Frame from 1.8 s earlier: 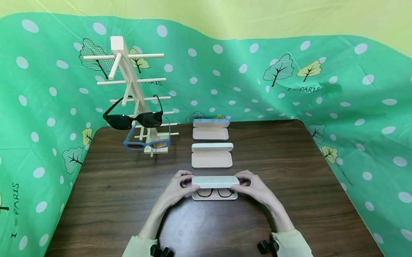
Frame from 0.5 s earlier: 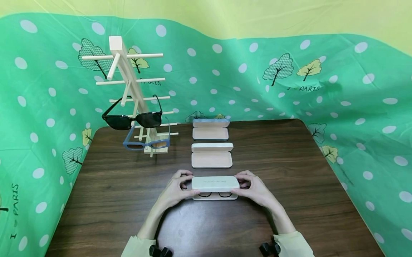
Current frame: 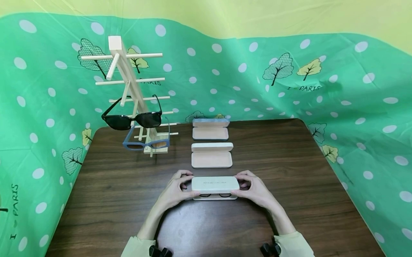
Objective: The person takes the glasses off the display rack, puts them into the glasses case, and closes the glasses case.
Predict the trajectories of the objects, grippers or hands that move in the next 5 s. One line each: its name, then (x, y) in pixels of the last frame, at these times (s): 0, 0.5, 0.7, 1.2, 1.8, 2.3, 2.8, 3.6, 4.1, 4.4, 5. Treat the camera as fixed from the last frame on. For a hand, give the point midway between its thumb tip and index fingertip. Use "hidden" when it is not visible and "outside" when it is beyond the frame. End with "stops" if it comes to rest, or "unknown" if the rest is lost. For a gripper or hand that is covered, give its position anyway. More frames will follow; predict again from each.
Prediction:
pale green glasses case: (215, 188) (215, 186) (214, 187) (214, 190) (195, 202) stops
left hand: (203, 186) (203, 188) (203, 189) (204, 191) (203, 191) (203, 191) (194, 179) (185, 170) (181, 165) (178, 164) (170, 158)
right hand: (238, 186) (238, 188) (238, 189) (238, 192) (238, 192) (239, 187) (242, 172) (239, 159) (234, 154) (232, 151) (218, 145)

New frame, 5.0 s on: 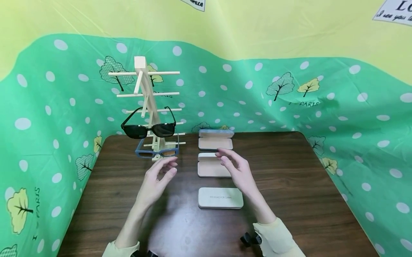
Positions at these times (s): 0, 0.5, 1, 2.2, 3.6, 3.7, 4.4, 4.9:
left hand: (182, 165) (175, 163) (167, 160) (135, 144) (120, 124) (121, 124) (130, 125) (128, 127)
right hand: (226, 154) (216, 149) (209, 145) (192, 132) (182, 123) (182, 123) (178, 124) (177, 125)

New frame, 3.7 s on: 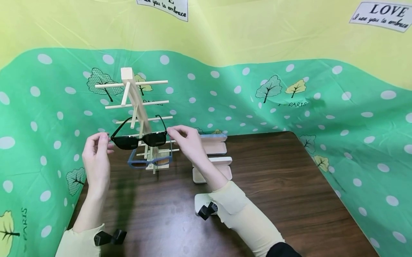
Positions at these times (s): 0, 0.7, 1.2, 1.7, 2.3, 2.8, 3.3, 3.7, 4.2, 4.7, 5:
black sunglasses: (140, 139) (140, 140) (140, 140) (140, 147) (147, 155) (162, 160) (179, 161) (189, 163) (195, 165) (198, 165) (199, 164)
left hand: (111, 134) (120, 135) (118, 137) (116, 144) (123, 154) (138, 161) (158, 160) (170, 161) (177, 163) (180, 161) (182, 158)
right hand: (172, 130) (168, 131) (167, 133) (170, 137) (178, 143) (192, 147) (208, 151) (219, 154) (224, 157) (227, 157) (227, 156)

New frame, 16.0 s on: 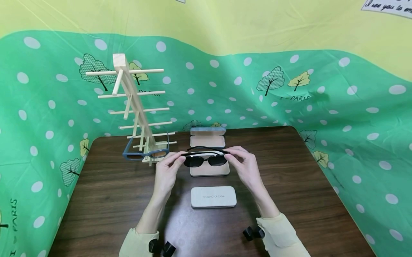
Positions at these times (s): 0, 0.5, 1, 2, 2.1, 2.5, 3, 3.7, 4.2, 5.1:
left hand: (191, 155) (192, 155) (192, 155) (194, 157) (194, 157) (195, 158) (196, 159) (197, 160) stops

